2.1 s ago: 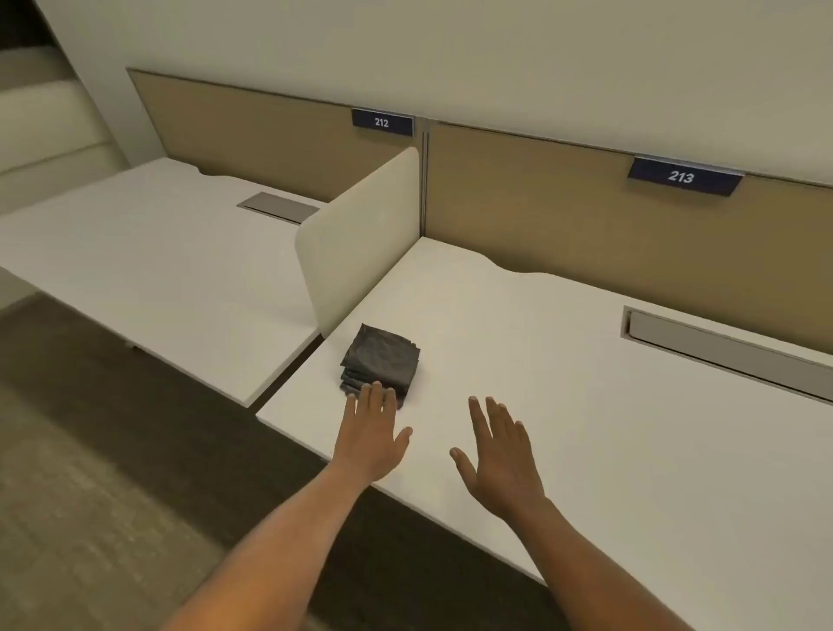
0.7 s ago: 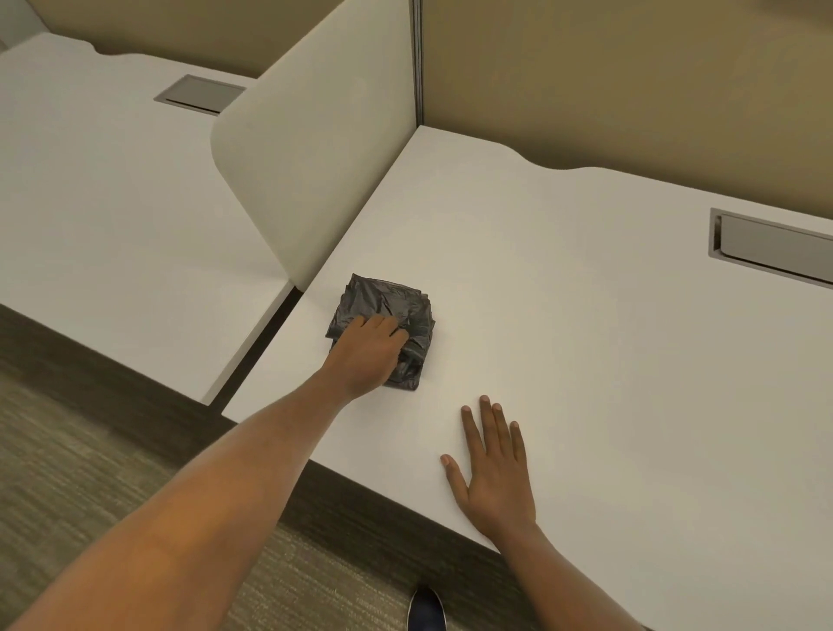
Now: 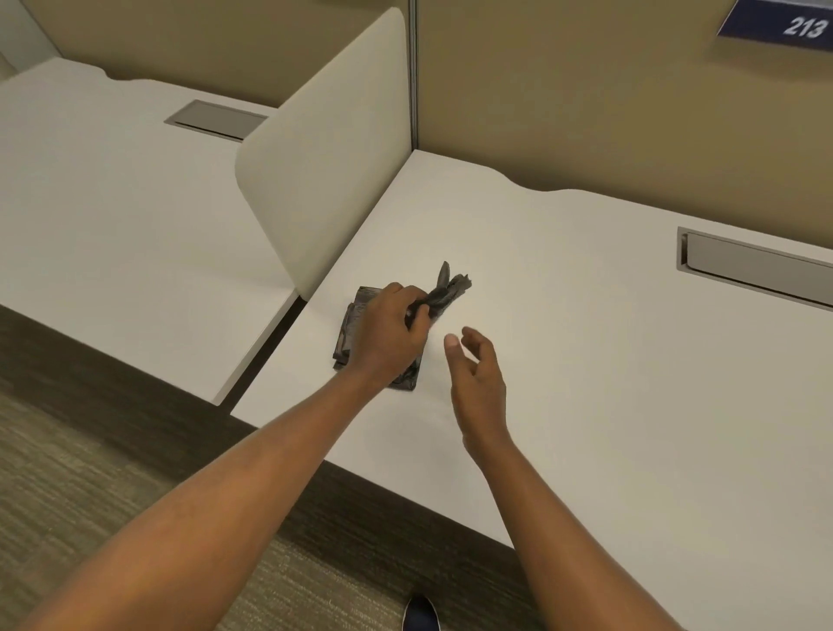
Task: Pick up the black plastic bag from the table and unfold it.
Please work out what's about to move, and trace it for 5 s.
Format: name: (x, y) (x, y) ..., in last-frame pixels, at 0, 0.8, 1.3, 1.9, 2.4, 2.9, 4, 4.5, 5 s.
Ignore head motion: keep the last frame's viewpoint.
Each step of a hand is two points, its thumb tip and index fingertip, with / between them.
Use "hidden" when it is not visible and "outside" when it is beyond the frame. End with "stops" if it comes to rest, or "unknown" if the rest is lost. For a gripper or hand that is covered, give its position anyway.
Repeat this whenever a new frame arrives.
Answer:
black plastic bag: (433, 295) (467, 396) (497, 554) outside hidden hidden hidden hidden hidden
left hand: (421, 305)/(424, 303) (452, 352)/(458, 365) (471, 441)/(499, 482) outside outside unknown
right hand: (452, 335)/(462, 325) (481, 363)/(476, 349) (483, 478)/(481, 471) outside outside unknown

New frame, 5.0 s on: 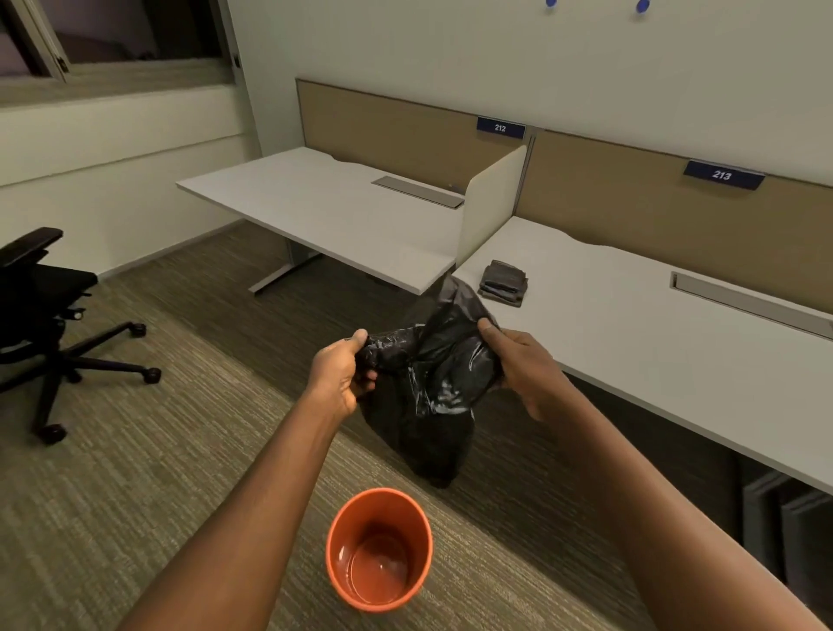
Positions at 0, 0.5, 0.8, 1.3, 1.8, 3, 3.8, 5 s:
black plastic bag: (429, 381) (433, 381) (448, 372) (418, 362) (418, 364) (433, 350) (435, 398) (443, 403)
left hand: (367, 334)/(369, 345) (336, 340)/(311, 326) (432, 332)/(442, 338) (410, 309)/(416, 309) (373, 308)/(378, 314) (433, 365)/(382, 247) (407, 318)/(421, 313) (357, 337)/(364, 336)
right hand: (478, 322)/(467, 352) (516, 307)/(505, 325) (494, 271)/(471, 305) (450, 336)/(445, 333) (485, 332)/(484, 336) (512, 318)/(506, 319) (469, 367)/(459, 349) (498, 329)/(489, 330)

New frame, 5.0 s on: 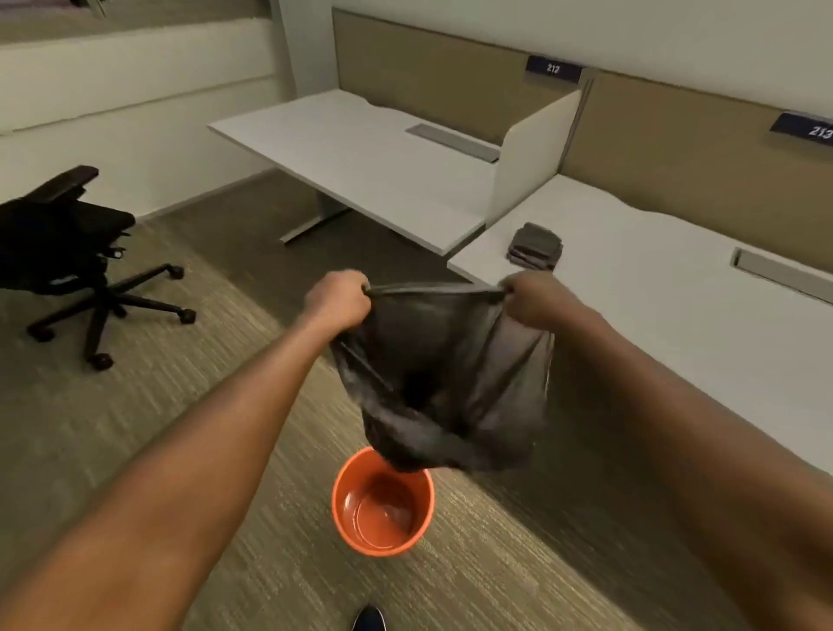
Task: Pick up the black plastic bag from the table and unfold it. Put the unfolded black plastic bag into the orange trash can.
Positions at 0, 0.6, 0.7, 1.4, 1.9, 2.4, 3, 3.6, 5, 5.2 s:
black plastic bag: (442, 375) (414, 421) (410, 428) (384, 470) (367, 452) (388, 494) (378, 478) (396, 493) (380, 489) (380, 490)

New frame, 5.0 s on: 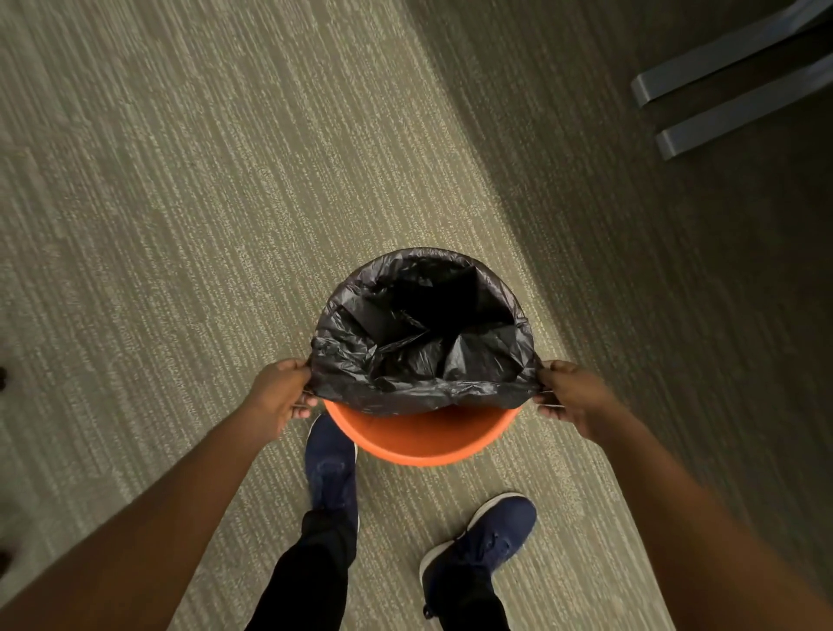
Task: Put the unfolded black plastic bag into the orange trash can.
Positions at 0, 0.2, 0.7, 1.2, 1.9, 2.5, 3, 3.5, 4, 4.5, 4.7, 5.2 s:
black plastic bag: (424, 333) (424, 335) (423, 349) (423, 348) (420, 355) (423, 354) (415, 354) (417, 327) (404, 316) (408, 301) (411, 283) (536, 277)
orange trash can: (423, 360) (423, 360) (423, 360) (423, 360) (423, 360) (423, 360) (423, 360) (417, 325) (404, 316) (408, 301) (411, 282) (549, 287)
left hand: (310, 376)/(318, 374) (317, 405)/(325, 402) (333, 430)/(343, 424) (341, 418)/(352, 416) (349, 448)/(346, 448) (355, 436)/(365, 427) (370, 453)/(377, 446) (395, 437)/(399, 422) (391, 428)/(397, 419) (375, 382)/(383, 382) (384, 387)/(371, 369) (424, 449)/(426, 401)
right hand: (535, 375)/(532, 378) (529, 399)/(525, 403) (515, 424)/(510, 427) (497, 425)/(493, 426) (467, 447)/(469, 450) (465, 446)/(455, 450) (435, 461)/(428, 458) (429, 412)/(413, 426) (422, 395)/(416, 413) (414, 395)/(402, 406) (439, 376)/(420, 404) (430, 374)/(434, 351)

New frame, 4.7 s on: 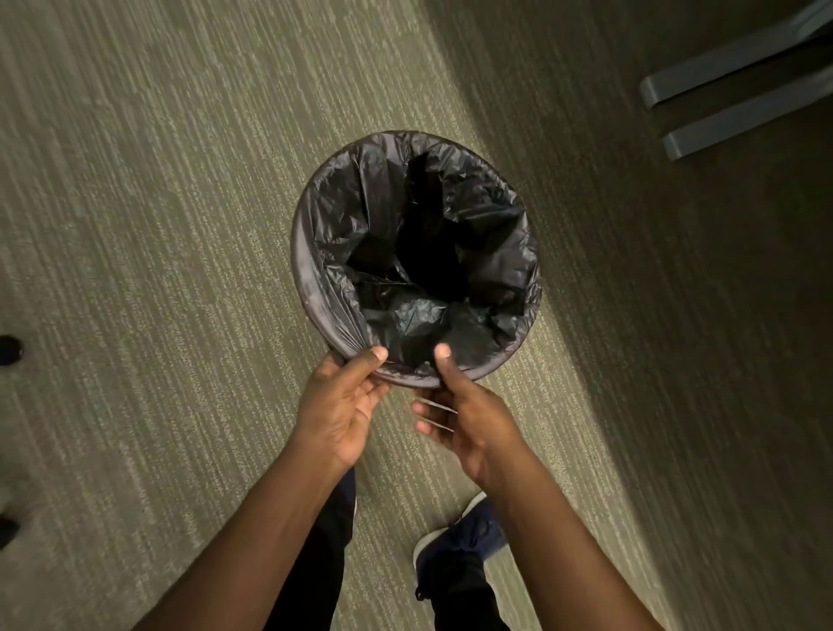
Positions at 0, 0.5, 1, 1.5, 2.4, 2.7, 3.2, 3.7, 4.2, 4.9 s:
black plastic bag: (416, 259) (535, 250) (703, 268) outside outside outside outside (784, 48) (817, 177) outside
orange trash can: (416, 259) (551, 251) outside outside outside outside outside (795, 40) (820, 177) outside
left hand: (387, 355)/(376, 339) (423, 397)/(427, 352) (507, 516)/(533, 449) (616, 396)/(635, 262) outside outside outside/(822, 164) (783, 196)/(766, 179) (746, 253)/(754, 242) outside
right hand: (440, 347)/(421, 378) (431, 344)/(436, 326) (515, 226)/(512, 203) outside outside outside outside (818, 158)/(775, 191) (775, 269)/(769, 271) outside

